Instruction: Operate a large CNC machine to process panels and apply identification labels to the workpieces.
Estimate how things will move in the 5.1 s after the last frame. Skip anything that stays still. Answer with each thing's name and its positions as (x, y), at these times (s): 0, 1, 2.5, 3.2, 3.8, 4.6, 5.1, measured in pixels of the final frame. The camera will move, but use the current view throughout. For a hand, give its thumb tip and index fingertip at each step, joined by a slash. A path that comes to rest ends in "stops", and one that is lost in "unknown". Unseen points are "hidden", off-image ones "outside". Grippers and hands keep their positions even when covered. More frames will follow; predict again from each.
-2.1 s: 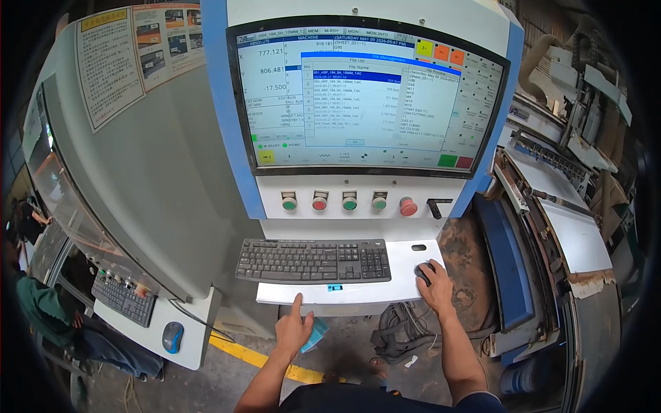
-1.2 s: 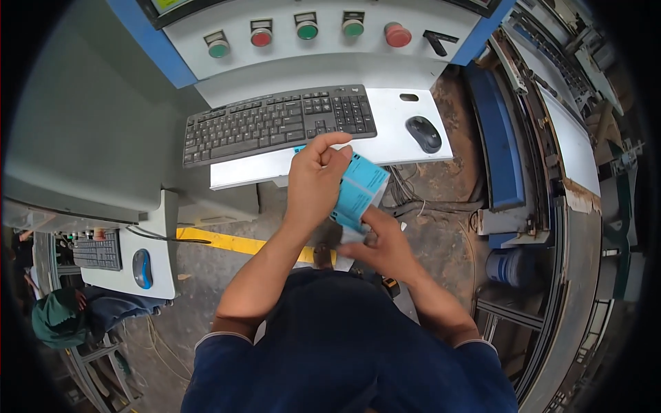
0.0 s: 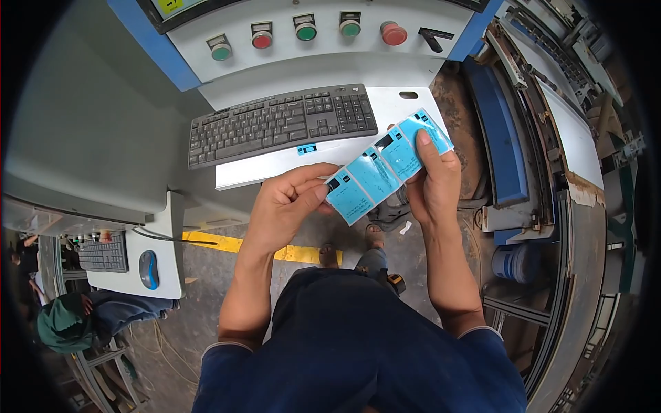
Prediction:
long strip of blue labels: (387, 167) (384, 162) (352, 227) (339, 195) (327, 216) (305, 161) (302, 156)
left hand: (324, 188)/(337, 170) (326, 199)/(338, 177) (348, 214)/(369, 162) (313, 172)/(307, 175) (308, 202)/(301, 205) (219, 173)/(219, 159) (221, 175)/(223, 169)
right hand: (424, 131)/(409, 125) (414, 124)/(396, 120) (341, 225)/(351, 221) (358, 178)/(359, 180) (368, 205)/(359, 199) (398, 144)/(404, 143) (390, 118)/(396, 120)

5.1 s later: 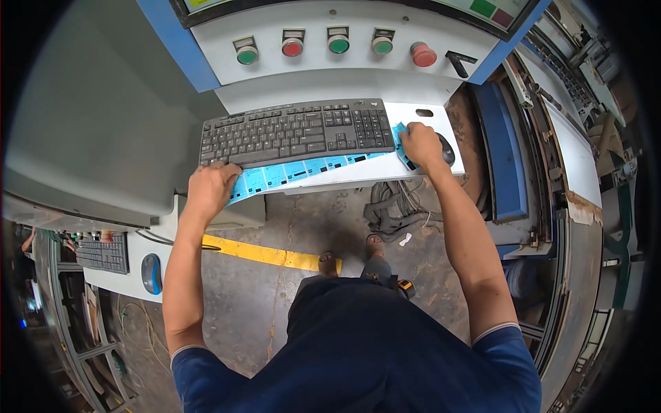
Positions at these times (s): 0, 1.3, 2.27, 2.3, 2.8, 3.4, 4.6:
long strip of blue labels: (315, 167) (285, 173) stops
black wireless mouse: (445, 150) (433, 142) (440, 144) stops
left hand: (232, 182)/(234, 176) (321, 172)/(327, 161) stops
right hand: (404, 134)/(410, 136) (422, 153)/(427, 132) (430, 152)/(435, 134) stops

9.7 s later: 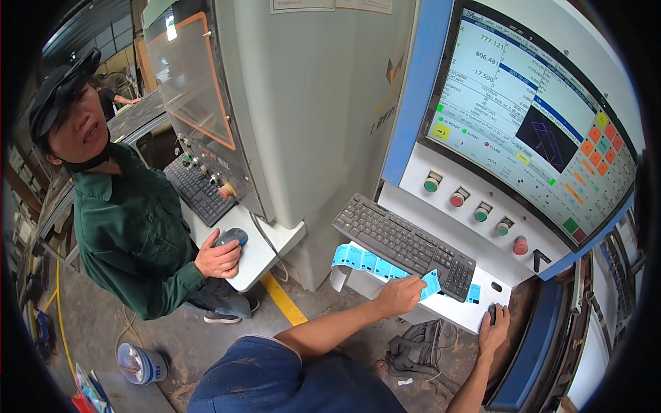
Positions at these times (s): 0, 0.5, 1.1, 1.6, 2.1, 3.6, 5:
left hand: (418, 291)/(423, 286) (413, 292)/(419, 287) (413, 289)/(418, 287) (413, 286)/(422, 280) (411, 284)/(421, 271) (409, 286)/(411, 283) (413, 287)/(414, 283)

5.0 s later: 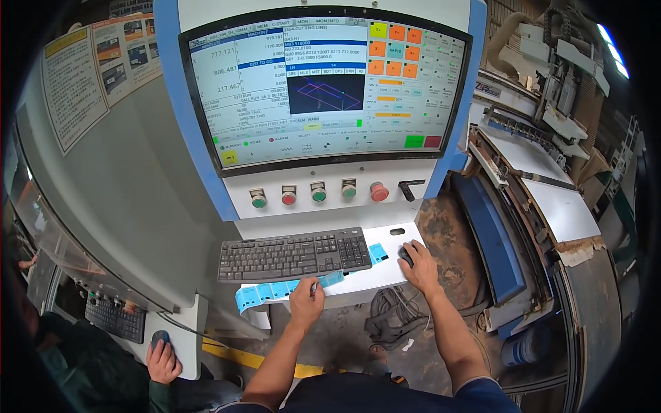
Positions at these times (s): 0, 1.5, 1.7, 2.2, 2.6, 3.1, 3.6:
single blue label: (328, 280) (331, 309) (338, 341) (315, 396) (330, 412) outside hidden
left hand: (319, 286)/(317, 282) (316, 306)/(314, 299) (327, 341)/(326, 329) (311, 395)/(314, 395) outside outside outside
right hand: (402, 262)/(407, 245) (406, 385)/(409, 384) (416, 398)/(418, 398) (437, 369)/(436, 367) (464, 398)/(462, 399) (455, 398)/(453, 396) outside

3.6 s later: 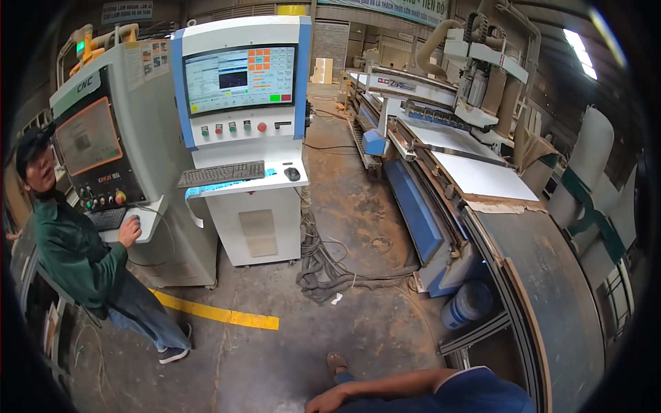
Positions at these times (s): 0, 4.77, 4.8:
right hand: outside (403, 355)/(402, 352) (397, 361)/(394, 358)

